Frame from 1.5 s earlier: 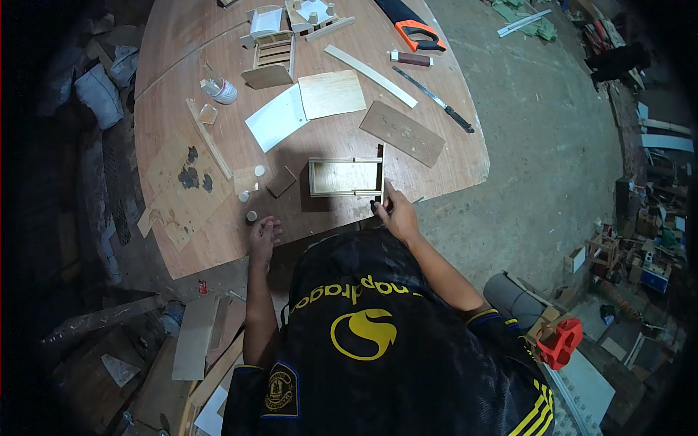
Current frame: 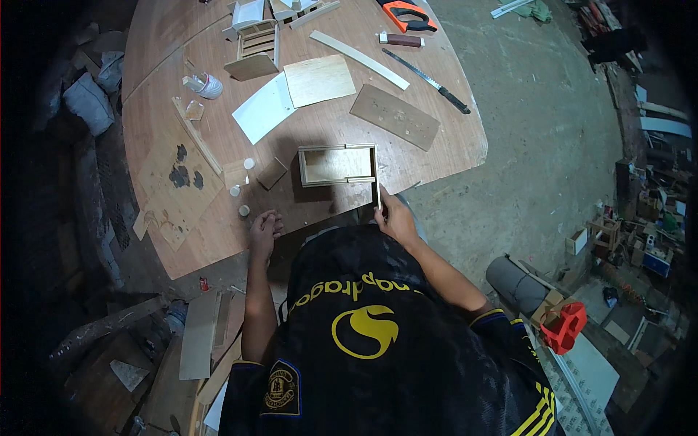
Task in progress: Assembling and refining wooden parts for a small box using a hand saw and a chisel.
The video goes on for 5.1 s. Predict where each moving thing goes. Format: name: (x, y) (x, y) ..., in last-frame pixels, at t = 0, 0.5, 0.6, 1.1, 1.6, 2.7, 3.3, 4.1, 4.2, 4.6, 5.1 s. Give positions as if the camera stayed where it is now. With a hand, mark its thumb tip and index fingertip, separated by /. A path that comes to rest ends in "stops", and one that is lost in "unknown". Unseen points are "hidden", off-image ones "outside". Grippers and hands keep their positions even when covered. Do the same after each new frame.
long rectangular wooden board: (377, 181) (378, 182) (378, 181) (407, 184) (371, 176) (257, 279) (207, 286) (204, 241) (226, 244) (353, 273) (440, 289)
small square plywood piece: (270, 172) (270, 172) (270, 172) (270, 172) (270, 172) (270, 172) (270, 172) (242, 218) (244, 228) (376, 252) (469, 275)
left hand: (272, 215)/(275, 212) (272, 214)/(276, 211) (273, 214)/(276, 211) (279, 209)/(283, 205) (356, 184)/(365, 178) (252, 286)/(250, 273) (200, 291)/(202, 281) (193, 242)/(200, 230) (213, 240)/(221, 227) (343, 269)/(360, 238) (439, 286)/(447, 259)
right hand: (379, 208)/(381, 181) (380, 210)/(382, 185) (380, 210)/(382, 186) (417, 213)/(415, 200) (395, 223)/(387, 200) (404, 204)/(393, 203) (275, 170)/(270, 162) (244, 221)/(247, 196) (250, 238)/(253, 207) (388, 260)/(404, 231) (480, 282)/(494, 259)

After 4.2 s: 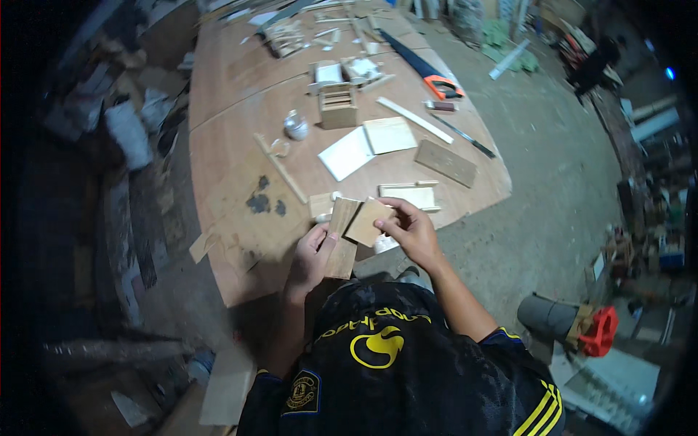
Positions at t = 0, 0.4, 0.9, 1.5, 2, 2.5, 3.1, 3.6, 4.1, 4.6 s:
long rectangular wooden board: (341, 241) (457, 247) (510, 259) (535, 261) (548, 253) (559, 211) (561, 165) (566, 159) (576, 162) (571, 163)
small square plywood piece: (369, 221) (473, 225) (527, 242) (539, 243) (545, 240) (560, 211) (563, 169) (568, 160) stops
left hand: (331, 235)/(337, 227) (455, 237)/(457, 223) (512, 252)/(509, 240) (539, 252)/(536, 238) (550, 244)/(550, 230) (562, 205)/(558, 199) (558, 165)/(560, 160) (569, 161)/(567, 144) (578, 178)/(577, 150) (572, 179)/(571, 151)
right hand: (379, 224)/(379, 204) (482, 228)/(488, 207) (535, 245)/(539, 229) (545, 248)/(550, 233) (551, 246)/(557, 232) (560, 218)/(571, 207) (568, 170)/(572, 161) (573, 157)/(573, 148) (583, 154)/(577, 148) (578, 152)/(572, 148)

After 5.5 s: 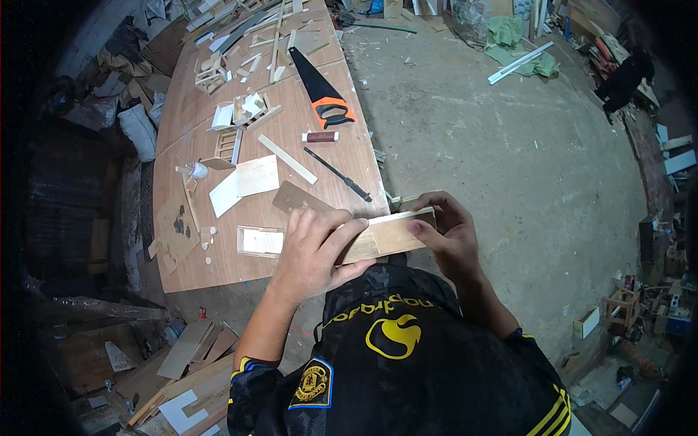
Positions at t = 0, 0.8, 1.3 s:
long rectangular wooden board: (371, 240) (365, 242) (340, 269)
small square plywood piece: (401, 233) (394, 229) (357, 251)
left hand: (370, 264)/(361, 222) (366, 260)/(358, 223) (351, 282)/(331, 255)
right hand: (411, 227)/(415, 207) (406, 227)/(398, 205) (364, 265)/(351, 239)

